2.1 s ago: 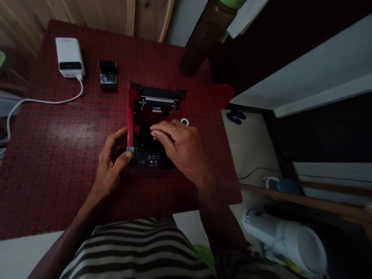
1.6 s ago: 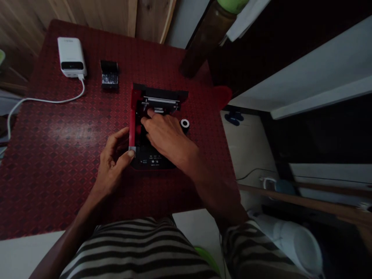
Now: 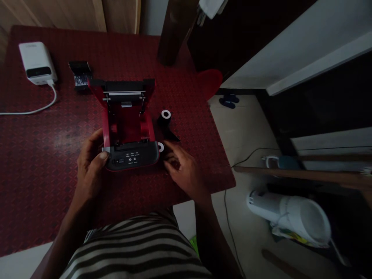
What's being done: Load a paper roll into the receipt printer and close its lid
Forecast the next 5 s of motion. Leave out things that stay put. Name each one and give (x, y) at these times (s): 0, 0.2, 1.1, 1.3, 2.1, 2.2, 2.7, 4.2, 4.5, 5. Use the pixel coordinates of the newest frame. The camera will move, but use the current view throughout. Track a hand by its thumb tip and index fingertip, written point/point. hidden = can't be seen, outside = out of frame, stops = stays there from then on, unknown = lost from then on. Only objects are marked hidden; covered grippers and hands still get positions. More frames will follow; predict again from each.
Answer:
black paper roll with white end: (165, 118) (165, 118) (163, 116) (137, 124) (127, 128) (128, 128) (124, 128) hidden hidden hidden
left hand: (109, 150)/(105, 132) (109, 150)/(105, 131) (109, 149)/(107, 132) (109, 149)/(108, 132) (109, 151)/(108, 131) (110, 151)/(109, 131) (110, 151)/(109, 131) (114, 137)/(112, 120) (112, 136)/(110, 121) (114, 140)/(109, 122)
right hand: (165, 161)/(159, 146) (188, 144)/(182, 139) (152, 132)/(157, 115) (130, 140)/(136, 125) (135, 131)/(126, 131) (135, 129)/(128, 132) (133, 135)/(122, 147) (139, 147)/(129, 151) (140, 152)/(128, 148) (142, 158)/(127, 148)

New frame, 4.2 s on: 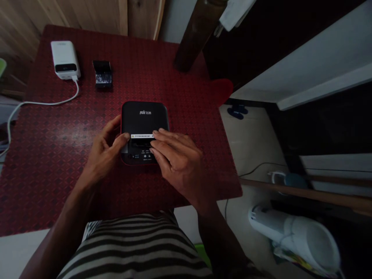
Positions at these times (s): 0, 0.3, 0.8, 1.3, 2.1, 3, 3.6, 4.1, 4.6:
black paper roll with white end: hidden hidden hidden hidden hidden (140, 124) (178, 116) (184, 121) (182, 119)
left hand: (132, 132)/(130, 116) (130, 132)/(127, 118) (132, 136)/(127, 119) (129, 134)/(126, 115) (130, 142)/(127, 116) (128, 142)/(126, 120) stops
right hand: (155, 144)/(144, 147) (154, 149)/(143, 144) (157, 155)/(144, 145) (159, 156)/(151, 141) (160, 160)/(179, 129) (142, 128)/(137, 133) (175, 125)/(176, 115) (174, 126)/(178, 119) (175, 155)/(171, 148)

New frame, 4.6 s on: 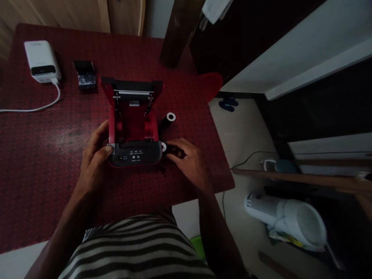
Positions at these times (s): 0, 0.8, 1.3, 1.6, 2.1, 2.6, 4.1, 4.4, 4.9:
black paper roll with white end: (164, 148) (131, 132) (131, 129) (131, 128) (129, 129) (133, 136) hidden hidden (134, 130)
left hand: (113, 145)/(110, 121) (114, 145)/(112, 124) (113, 146)/(113, 124) (114, 146)/(113, 124) (108, 142)/(107, 122) (105, 95)/(108, 106) (114, 146)/(113, 126) stops
right hand: (167, 154)/(162, 147) (143, 131)/(130, 132) (135, 125)/(129, 132) (140, 128)/(125, 136) (131, 132)/(130, 144) (143, 146)/(132, 149) (147, 163)/(157, 140) stops

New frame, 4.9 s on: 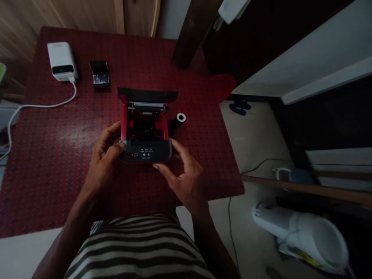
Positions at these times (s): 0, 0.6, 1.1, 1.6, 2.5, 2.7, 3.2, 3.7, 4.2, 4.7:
black and red receipt printer: (146, 131) (143, 125) stops
black paper roll with white end: (145, 129) (140, 127) (153, 127) (175, 150) stops
black paper roll with white end: (180, 119) (180, 119) (180, 119) (180, 119) (181, 119) (186, 120) (145, 129) (137, 129) (140, 129) (138, 126)
right hand: (154, 162)/(165, 140) (145, 126)/(135, 129) (156, 132)/(147, 127) (171, 156)/(167, 147) (174, 128)/(176, 116) (178, 123)/(178, 116) (157, 135)/(147, 127) (149, 127)/(143, 131) (147, 125)/(142, 128) (143, 136)/(139, 149)

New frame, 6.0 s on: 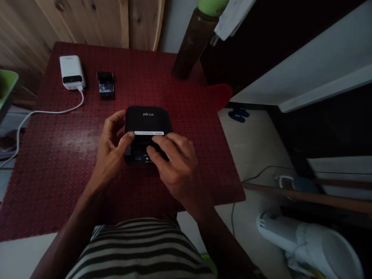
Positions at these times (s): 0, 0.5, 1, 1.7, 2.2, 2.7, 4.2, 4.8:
black paper roll with white end: hidden hidden hidden hidden hidden (146, 139) (190, 116) (174, 123)
left hand: (136, 130)/(127, 115) (135, 138)/(130, 118) (127, 147)/(128, 130) stops
right hand: (156, 149)/(143, 151) (151, 150)/(141, 152) (153, 165)/(174, 134) (153, 167)/(176, 136) (152, 166)/(178, 136) (164, 153)/(167, 135) (179, 121)/(182, 116) (182, 145)/(180, 141)

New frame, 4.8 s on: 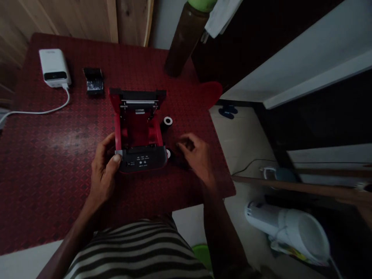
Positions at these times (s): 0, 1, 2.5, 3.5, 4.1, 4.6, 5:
black paper roll with white end: (169, 154) (136, 136) (133, 138) hidden hidden hidden (140, 136)
left hand: (119, 152)/(119, 135) (118, 154)/(117, 135) (114, 148)/(113, 131) (124, 140)/(116, 126) (123, 142)/(119, 127) (122, 150)/(119, 131) (124, 150)/(121, 130)
right hand: (175, 144)/(173, 140) (147, 137)/(135, 140) (141, 140)/(138, 148) (146, 150)/(141, 153) (150, 162)/(159, 143) (149, 168)/(169, 145) (147, 168)/(171, 144)

